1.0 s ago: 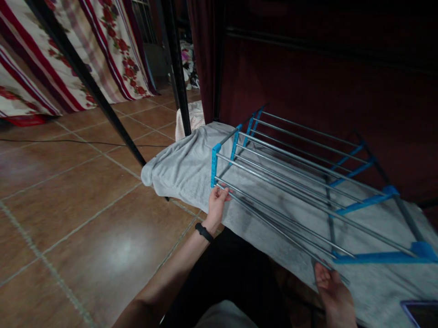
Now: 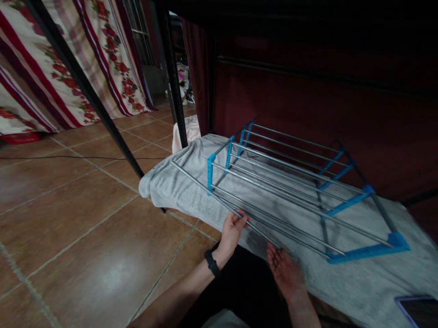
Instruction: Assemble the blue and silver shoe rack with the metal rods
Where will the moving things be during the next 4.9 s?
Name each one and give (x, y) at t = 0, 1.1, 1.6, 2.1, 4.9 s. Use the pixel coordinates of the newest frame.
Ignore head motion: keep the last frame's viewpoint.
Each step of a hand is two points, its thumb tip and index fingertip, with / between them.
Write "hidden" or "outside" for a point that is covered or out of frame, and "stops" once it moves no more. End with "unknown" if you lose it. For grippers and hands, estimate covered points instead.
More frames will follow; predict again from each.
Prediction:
silver metal rod: (224, 204) (261, 225) (264, 231) (261, 227) (264, 225)
silver metal rod: (274, 231) (325, 268) (272, 237) (260, 229) (262, 229)
left hand: (248, 216)/(244, 214) (256, 230)/(268, 227) (248, 229)/(258, 226) (227, 216)/(231, 214) (221, 201)/(218, 201)
right hand: (281, 248)/(276, 247) (311, 263)/(308, 252) (317, 260)/(316, 259) (330, 258)/(329, 265) (333, 259)/(332, 263)

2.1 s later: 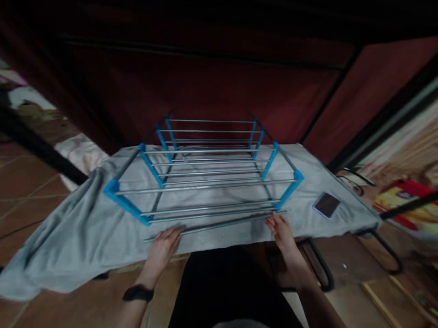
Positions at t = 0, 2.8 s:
left hand: (179, 237)/(185, 231) (165, 226)/(162, 227)

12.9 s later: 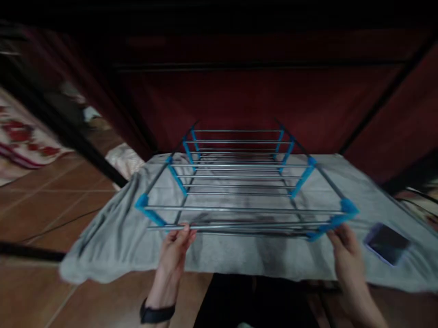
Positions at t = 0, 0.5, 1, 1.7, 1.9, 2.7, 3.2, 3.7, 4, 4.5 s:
blue and silver shoe rack: (241, 182) (238, 185) (234, 188) (234, 188) (230, 186) stops
silver metal rod: (240, 227) (253, 232) (244, 233) (238, 220) (236, 219) (228, 223) (230, 225) stops
left hand: (189, 227)/(185, 228) (186, 222)/(185, 223) (186, 224)/(185, 227) (129, 225)/(138, 221) (131, 208)/(156, 216) (134, 205)/(156, 211) (135, 202)/(152, 212) (136, 202)/(148, 215) (136, 201)/(155, 212) (135, 203)/(155, 212)

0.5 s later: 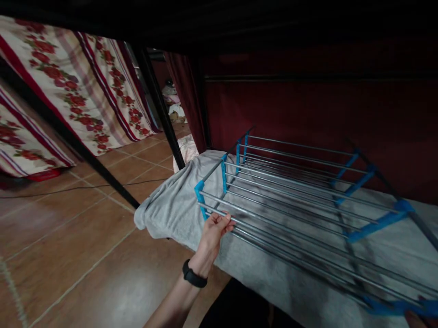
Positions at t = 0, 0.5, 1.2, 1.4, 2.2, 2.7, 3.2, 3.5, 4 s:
blue and silver shoe rack: (288, 199) (284, 201) (284, 201) (280, 198) stops
silver metal rod: (298, 256) (286, 252) (278, 235) (275, 233) (270, 233) (273, 237) stops
left hand: (232, 215)/(228, 216) (232, 217)/(228, 219) (190, 199)/(195, 199) (194, 187)/(207, 200) (195, 185)/(208, 195) (196, 182)/(205, 195) (197, 183)/(201, 196) (197, 182)/(206, 196) (196, 183)/(206, 196)

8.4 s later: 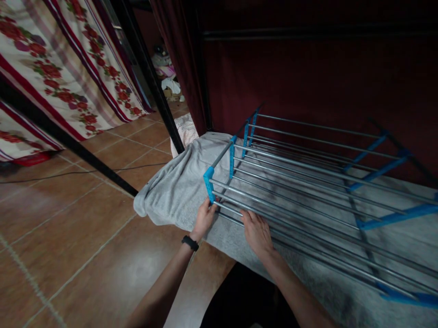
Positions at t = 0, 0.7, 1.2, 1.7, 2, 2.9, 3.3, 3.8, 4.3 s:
right hand: (245, 220)/(240, 215) (245, 219)/(240, 212) (245, 218)/(240, 212) (244, 222)/(237, 212) (242, 232)/(240, 222) (245, 225)/(241, 220) (247, 226)/(242, 221) (246, 226)/(241, 221) (243, 225)/(240, 223)

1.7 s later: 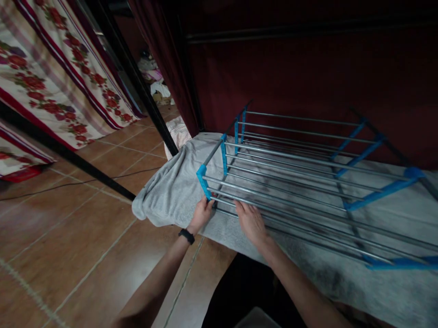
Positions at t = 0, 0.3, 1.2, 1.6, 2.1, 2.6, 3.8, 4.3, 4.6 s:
blue and silver shoe rack: (287, 177) (287, 177) (288, 178) (288, 178) (287, 178) (287, 179) (289, 179) (279, 178) (275, 176)
right hand: (239, 214)/(232, 206) (238, 224)/(237, 215) (241, 217)/(238, 213) (244, 218)/(238, 214) (243, 218)/(237, 215) (240, 218)/(237, 217) (237, 215)/(235, 216) (233, 214)/(233, 212) (235, 213)/(238, 215)

